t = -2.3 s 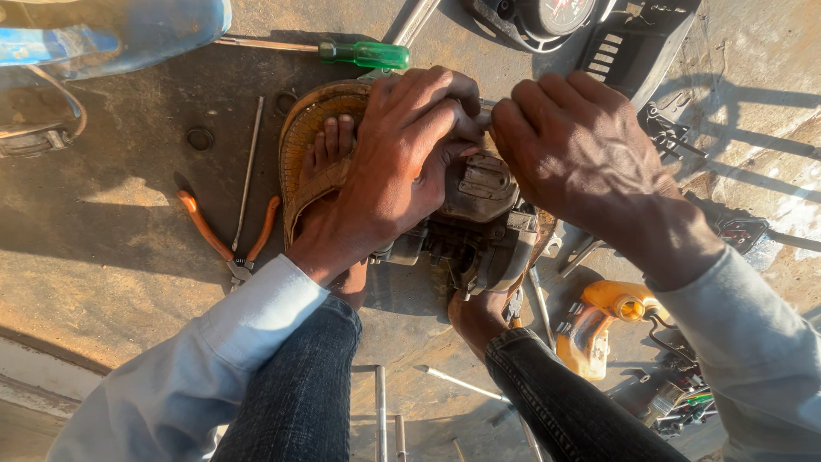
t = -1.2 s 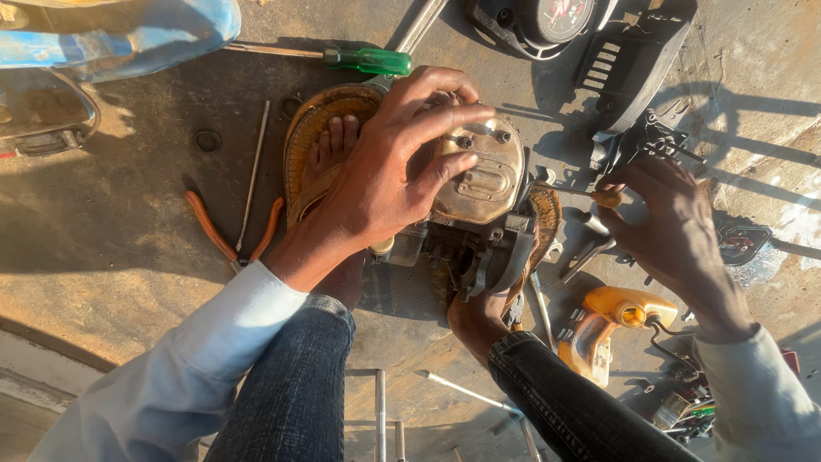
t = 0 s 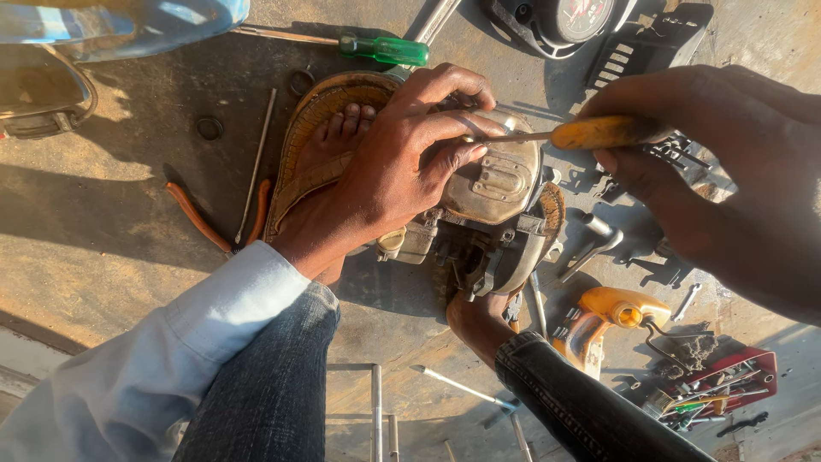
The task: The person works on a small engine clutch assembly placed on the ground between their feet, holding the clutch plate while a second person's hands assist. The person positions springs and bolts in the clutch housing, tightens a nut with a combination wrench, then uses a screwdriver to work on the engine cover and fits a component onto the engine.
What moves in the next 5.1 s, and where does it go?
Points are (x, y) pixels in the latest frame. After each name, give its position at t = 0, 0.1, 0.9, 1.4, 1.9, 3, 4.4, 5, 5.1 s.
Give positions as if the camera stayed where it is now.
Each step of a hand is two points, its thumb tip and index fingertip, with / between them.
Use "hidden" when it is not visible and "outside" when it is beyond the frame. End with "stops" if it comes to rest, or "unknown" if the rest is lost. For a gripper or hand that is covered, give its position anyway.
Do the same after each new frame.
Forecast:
yellow T-handle screwdriver: (593, 132) (591, 150) (560, 170) (547, 131) (552, 147) (550, 124) (546, 133) (540, 127) (537, 121)
left hand: (487, 155)/(500, 134) (487, 154)/(500, 133) (488, 148)/(501, 131) (517, 151)/(516, 129) (514, 149)/(509, 139) (506, 137)/(511, 137) (514, 150)/(532, 129) (509, 152)/(526, 133) (506, 150)/(526, 130)
right hand: (612, 156)/(604, 101) (626, 166)/(598, 118) (626, 183)/(542, 135) (554, 166)/(562, 104) (557, 150)/(577, 123) (576, 174)/(590, 161) (559, 170)/(586, 145) (592, 169)/(575, 110) (581, 171)/(564, 114)

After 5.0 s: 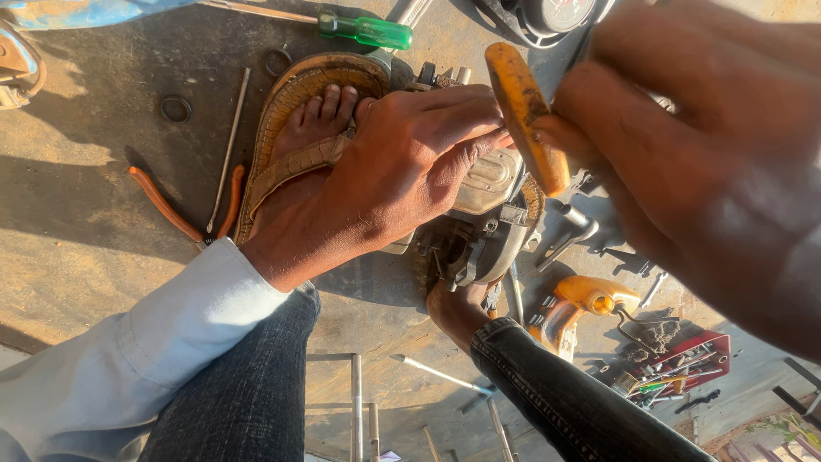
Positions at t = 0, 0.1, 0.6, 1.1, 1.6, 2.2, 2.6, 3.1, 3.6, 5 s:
yellow T-handle screwdriver: (527, 118) (525, 112) (522, 123) (533, 110) (535, 138) (526, 135) (519, 136) (527, 122) (484, 135) (504, 49)
left hand: (494, 142)/(512, 123) (491, 141)/(512, 121) (489, 141)/(514, 121) (488, 141)/(510, 117) (492, 146)/(508, 127) (486, 142)/(513, 119) (487, 141)/(514, 116) (492, 158)/(494, 123) (481, 222)/(484, 79) (474, 219)/(467, 91)
right hand: (577, 161)/(563, 101) (567, 163)/(552, 105) (568, 166)/(548, 109) (566, 169)/(540, 113) (563, 175)/(529, 118) (581, 169)/(551, 112) (524, 169)/(539, 93) (581, 179)/(502, 135) (512, 169)/(469, 91) (479, 86)/(453, 81)

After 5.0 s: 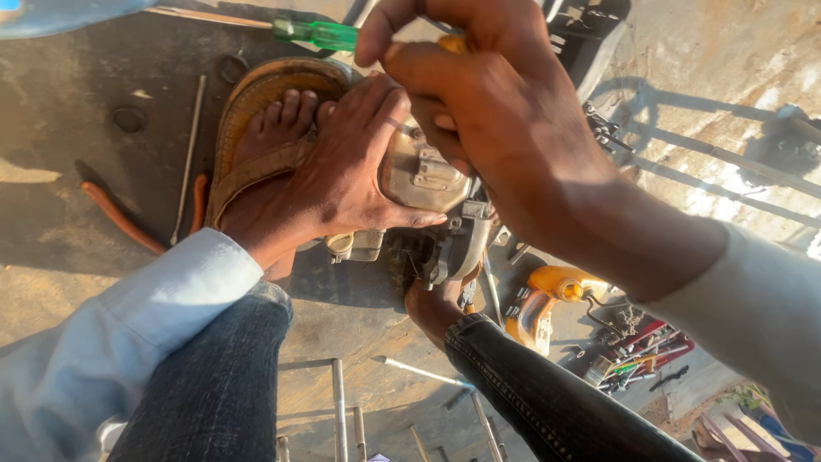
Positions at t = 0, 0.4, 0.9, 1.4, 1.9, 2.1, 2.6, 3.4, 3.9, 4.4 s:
yellow T-handle screwdriver: (452, 49) (539, 45) (545, 46) (518, 62) (531, 111) (478, 132) (524, 146) (526, 147) (533, 144) (530, 135)
small metal engine: (423, 195) (423, 196) (425, 197) (424, 197) (424, 197) (435, 216) stops
left hand: (442, 215)/(426, 91) (456, 171)/(457, 114) (457, 143)/(461, 125) (454, 142)/(457, 117) (471, 143)/(476, 116) (493, 142)/(497, 94) (489, 135)/(509, 124) (487, 137)/(496, 126) (494, 148)/(484, 133) (468, 124)/(503, 123)
right hand: (431, 85)/(405, 81) (488, 54)/(467, 48) (504, 36)/(485, 35) (466, 94)/(442, 114) (495, 134)/(501, 98) (474, 107)/(487, 53) (552, 150)/(488, 86) (575, 130)/(524, 67) (530, 112)/(507, 18) (531, 151)/(494, 38)

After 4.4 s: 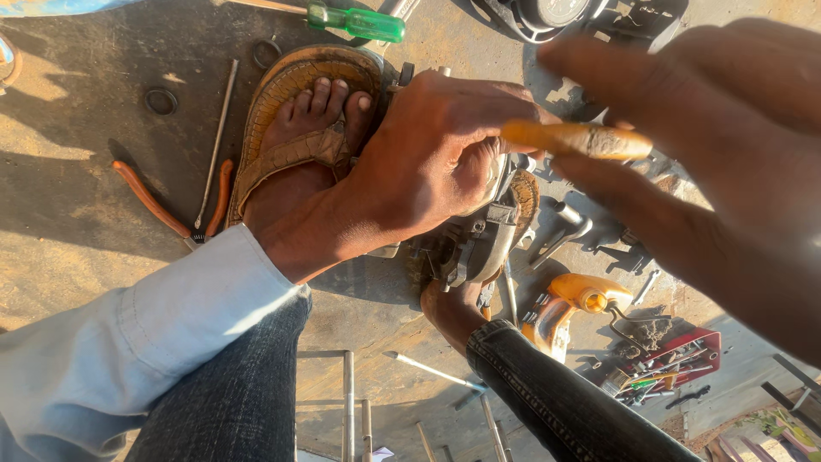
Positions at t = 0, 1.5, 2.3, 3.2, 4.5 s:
yellow T-handle screwdriver: (575, 140) (539, 145) (584, 144) (556, 138) (581, 93)
small metal engine: (470, 218) (470, 218) (455, 200) (448, 201) (448, 209)
left hand: (504, 123)/(542, 125) (494, 128)/(530, 110) (484, 240)/(524, 101) (465, 239)/(517, 81) (519, 133)/(534, 125)
right hand: (573, 157)/(545, 33) (540, 196)/(542, 61) (618, 232)/(567, 125) (516, 159)/(596, 129) (553, 124)/(563, 86)

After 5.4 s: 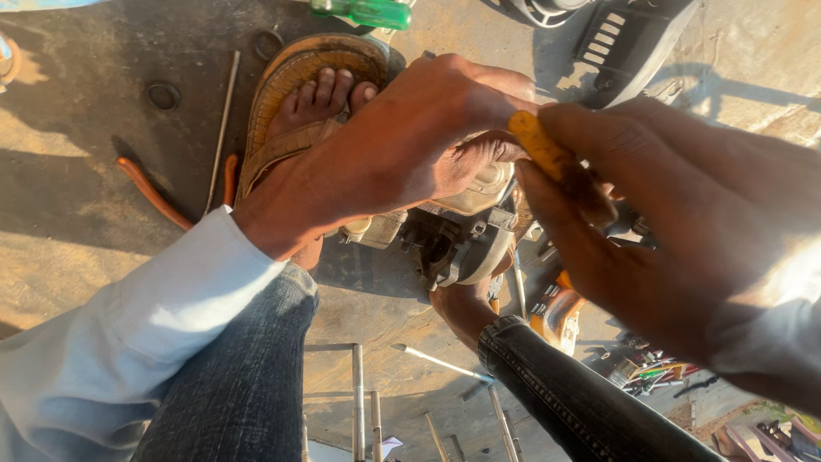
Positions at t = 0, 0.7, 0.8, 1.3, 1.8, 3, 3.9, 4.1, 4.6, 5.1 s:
yellow T-handle screwdriver: (559, 164) (563, 71) (566, 67) (518, 161) (485, 173) (539, 75) (478, 125) (475, 125) (528, 175) (572, 158)
small metal engine: (459, 205) (456, 194) (457, 193) (455, 195) (451, 194) (447, 197) (448, 193) (444, 191) (448, 186) (455, 186)
left hand: (529, 145)/(561, 120) (464, 131)/(492, 102) (456, 126)/(487, 104) (463, 133)/(489, 112) (457, 224)/(494, 66) (503, 225)/(537, 30) (493, 217)/(519, 39) (485, 216)/(511, 46) (474, 224)/(501, 67) (470, 223)/(496, 69)
right hand: (527, 172)/(536, 100) (567, 117)/(579, 59) (554, 100)/(559, 44) (557, 166)/(504, 125) (538, 165)/(547, 144) (527, 85)/(535, 62) (512, 48)/(530, 81) (571, 37)/(608, 51) (568, 22)/(566, 31) outside

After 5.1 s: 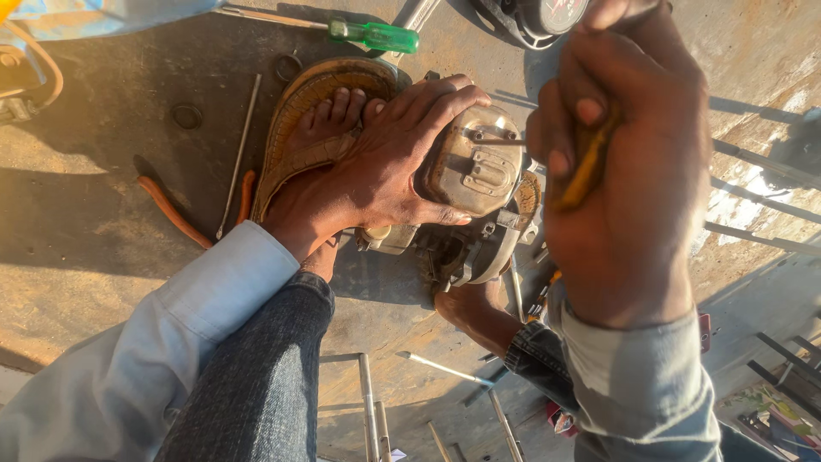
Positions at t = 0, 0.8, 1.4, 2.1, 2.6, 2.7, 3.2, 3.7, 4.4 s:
yellow T-handle screwdriver: (581, 160) (589, 217) (528, 128) (536, 121) stops
small metal engine: (464, 193) (462, 191) (442, 120) (429, 157) (427, 183) (430, 182) (449, 181) (441, 182) (410, 193)
left hand: (476, 227)/(498, 87) (466, 227)/(476, 85) (454, 166)/(451, 29) (441, 196)/(430, 69) (426, 174)/(385, 77) (427, 172)/(387, 80) (431, 188)/(395, 82) (400, 200)/(395, 115) (372, 200)/(359, 140)
right hand: (610, 26)/(614, 25) (572, 232)/(570, 207) (510, 124)/(517, 99) (446, 194)/(472, 132) (448, 258)/(495, 155) (454, 258)/(497, 159) (485, 248)/(509, 158) (521, 220)/(518, 181) (643, 217)/(652, 209)

